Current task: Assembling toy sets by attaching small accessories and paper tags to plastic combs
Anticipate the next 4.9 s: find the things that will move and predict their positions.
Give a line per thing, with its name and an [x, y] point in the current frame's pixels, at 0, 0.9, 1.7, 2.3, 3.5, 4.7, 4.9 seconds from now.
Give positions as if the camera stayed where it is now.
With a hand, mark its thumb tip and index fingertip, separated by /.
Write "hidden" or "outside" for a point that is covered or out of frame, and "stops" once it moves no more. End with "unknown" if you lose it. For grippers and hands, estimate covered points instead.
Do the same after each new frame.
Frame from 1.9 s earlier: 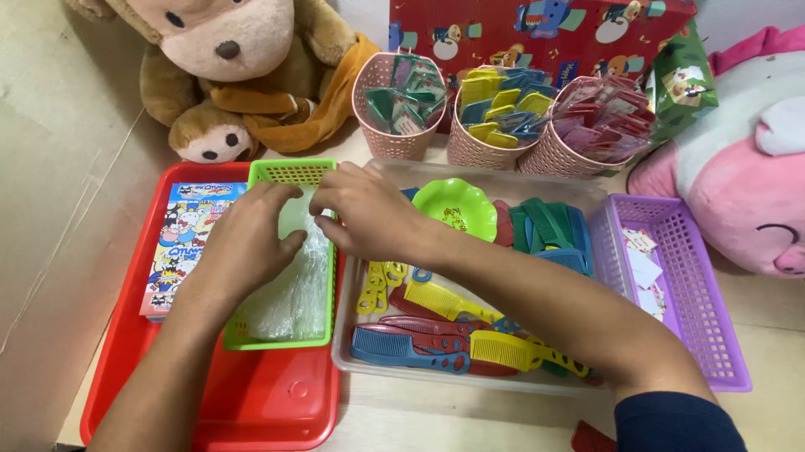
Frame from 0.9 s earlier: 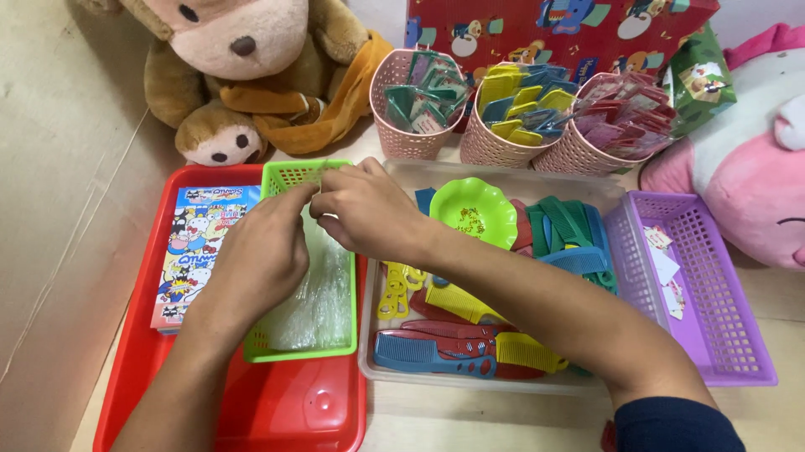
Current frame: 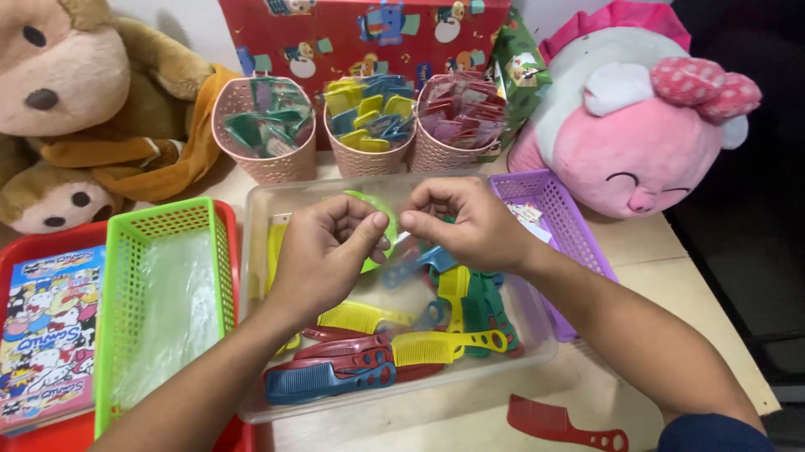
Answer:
small clear plastic bag: [400, 257] [396, 227] [403, 221] [403, 223] [386, 232] [429, 240] [425, 245]
left hand: [385, 215]/[387, 225] [371, 218]/[384, 212] [378, 229]/[381, 210] [387, 243]/[380, 209] [373, 213]/[401, 219] [432, 210]/[434, 218] [435, 220]/[430, 220]
right hand: [398, 220]/[402, 223] [409, 206]/[411, 224] [414, 202]/[417, 221] [415, 203]/[417, 219] [403, 222]/[398, 216] [450, 203]/[443, 211] [438, 226]/[441, 221]

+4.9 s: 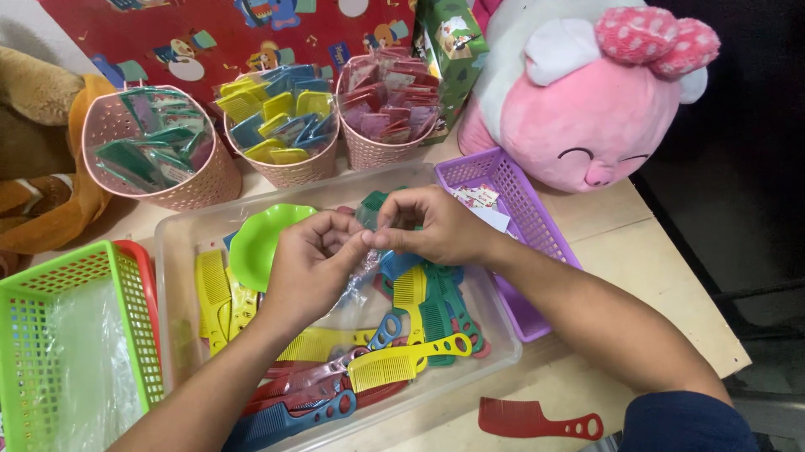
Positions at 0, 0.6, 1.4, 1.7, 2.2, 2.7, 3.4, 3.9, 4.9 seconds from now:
small clear plastic bag: [362, 264] [371, 269] [381, 243] [451, 232] [461, 232] [459, 229] [458, 229] [457, 225] [308, 236]
white and red paper tag: hidden hidden hidden hidden hidden hidden hidden [469, 191] [403, 206]
left hand: [371, 234]/[366, 233] [376, 239]/[375, 230] [377, 213]/[385, 219] [440, 209]/[452, 223] [460, 224]/[471, 236] [451, 212]/[462, 227] [450, 210]/[460, 224] [450, 212]/[461, 223] [302, 218]/[313, 223]
right hand: [373, 243]/[377, 235] [382, 234]/[374, 229] [431, 176]/[424, 195] [476, 204]/[469, 181] [477, 216]/[476, 202] [479, 199]/[478, 192] [471, 219]/[468, 198] [469, 195]/[463, 187] [395, 222]/[400, 210]

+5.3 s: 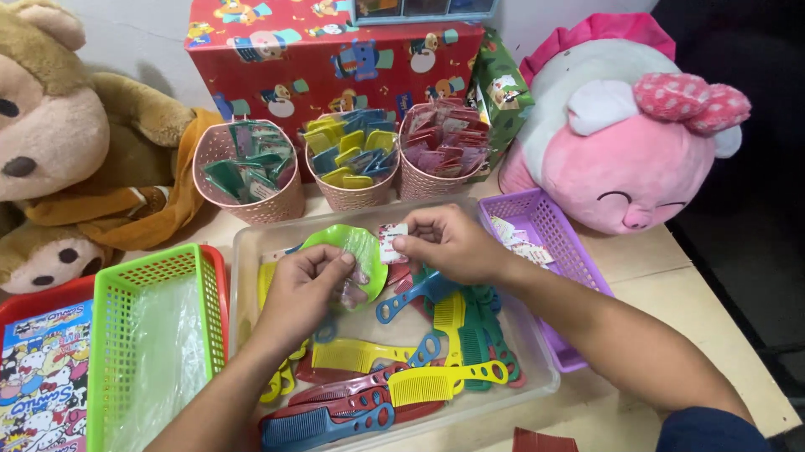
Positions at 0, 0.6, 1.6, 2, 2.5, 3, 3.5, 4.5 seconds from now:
small clear plastic bag: [353, 270] [353, 272] [366, 283] [367, 284] [366, 283] [356, 270] [355, 270] [348, 269]
white and red paper tag: [394, 242] [389, 253] [383, 266] [379, 261] [376, 263] [387, 255] [387, 262] [389, 263]
left hand: [352, 258]/[360, 266] [359, 267]/[356, 265] [372, 279]/[375, 276] [368, 273]/[375, 275] [368, 273]/[375, 275] [364, 272]/[368, 267] [369, 278]/[371, 271] [362, 271]/[363, 268]
right hand: [393, 244]/[395, 250] [385, 262]/[389, 258] [383, 265]/[386, 269] [385, 269]/[380, 266] [389, 256]/[386, 261] [390, 265]/[395, 257] [382, 277]/[389, 261] [385, 272]/[386, 264]

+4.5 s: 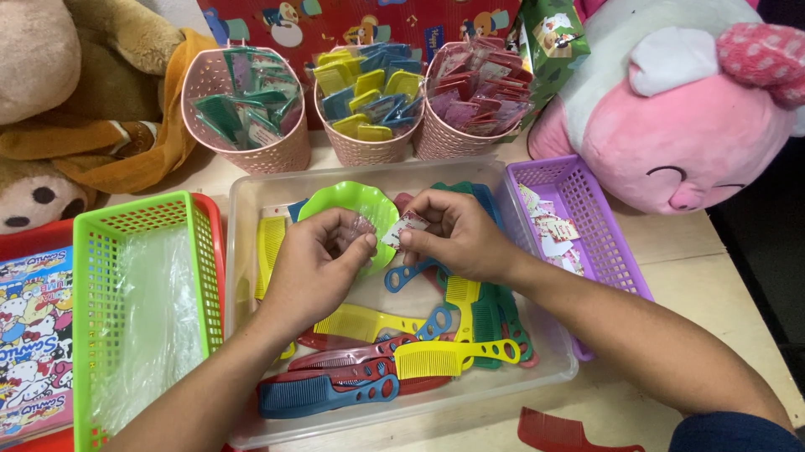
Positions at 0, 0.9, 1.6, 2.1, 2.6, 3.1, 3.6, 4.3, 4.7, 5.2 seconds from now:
small clear plastic bag: [357, 234] [362, 238] [362, 238] [367, 246] [368, 247] [374, 264] [375, 268] [377, 264] [377, 264] [380, 257]
white and red paper tag: [404, 230] [402, 228] [418, 217] [414, 226] [412, 205] [415, 205] [409, 214] [397, 225] [394, 228] [388, 247]
left hand: [373, 238]/[374, 234] [374, 238]/[377, 235] [373, 244]/[373, 225] [373, 244]/[374, 229] [371, 231]/[378, 240] [380, 240]/[378, 251] [383, 245]/[379, 255] [384, 250]/[383, 255] stops
right hand: [399, 240]/[400, 230] [401, 239]/[398, 225] [413, 220]/[416, 219] [410, 225]/[414, 223] [416, 205]/[409, 207] [417, 207]/[412, 210] [412, 213]/[409, 222] [408, 220]/[413, 200] [403, 219]/[404, 195] [399, 240]/[396, 223]

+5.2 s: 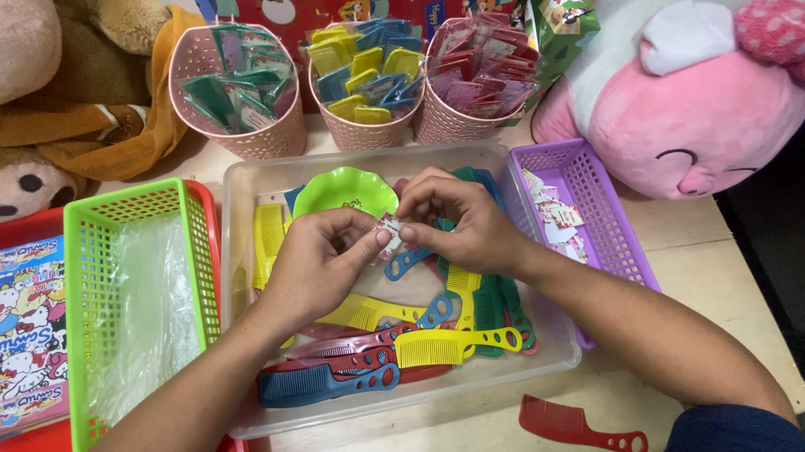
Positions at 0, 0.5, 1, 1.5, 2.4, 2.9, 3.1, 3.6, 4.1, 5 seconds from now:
small clear plastic bag: [380, 245] [380, 239] [384, 240] [384, 243] [372, 223] stops
white and red paper tag: [389, 235] [391, 230] [393, 230] [389, 245] [376, 229] stops
blue plastic comb: [418, 255] [418, 255] [418, 255] [418, 255] [418, 255] [418, 255] [417, 260] [429, 213] [428, 249] [428, 249]
left hand: [384, 235]/[387, 238] [387, 235]/[390, 237] [390, 241]/[393, 238] [388, 244]/[396, 231] [366, 219]/[373, 223] [358, 212]/[368, 218] [356, 211]/[367, 215] [358, 213]/[368, 216] stops
right hand: [399, 227]/[397, 210] [401, 216]/[404, 214] [404, 214]/[401, 207] [398, 229]/[396, 226] [416, 217]/[419, 215] [412, 241]/[400, 213] [418, 279]/[395, 224] [445, 209]/[457, 183] [458, 214]/[459, 184] [452, 208]/[459, 178]

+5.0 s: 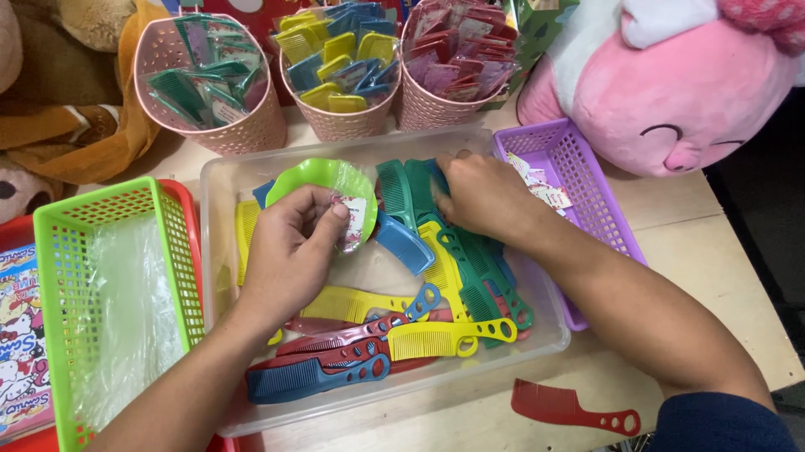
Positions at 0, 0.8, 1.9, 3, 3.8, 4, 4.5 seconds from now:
green plastic comb: [440, 186] [442, 154] [404, 188] [385, 184] [398, 187] [408, 171] [386, 189]
left hand: [341, 208]/[350, 214] [334, 204]/[343, 210] [341, 203]/[351, 203] [365, 219]/[364, 212] [341, 201]/[350, 206] [350, 211]/[349, 205] [349, 214]/[344, 208]
right hand: [436, 197]/[443, 166] [453, 148]/[440, 127] [415, 181]/[407, 176] [389, 206]/[397, 171] [400, 202]/[384, 196] [392, 221]/[381, 194] [394, 206]/[380, 203]

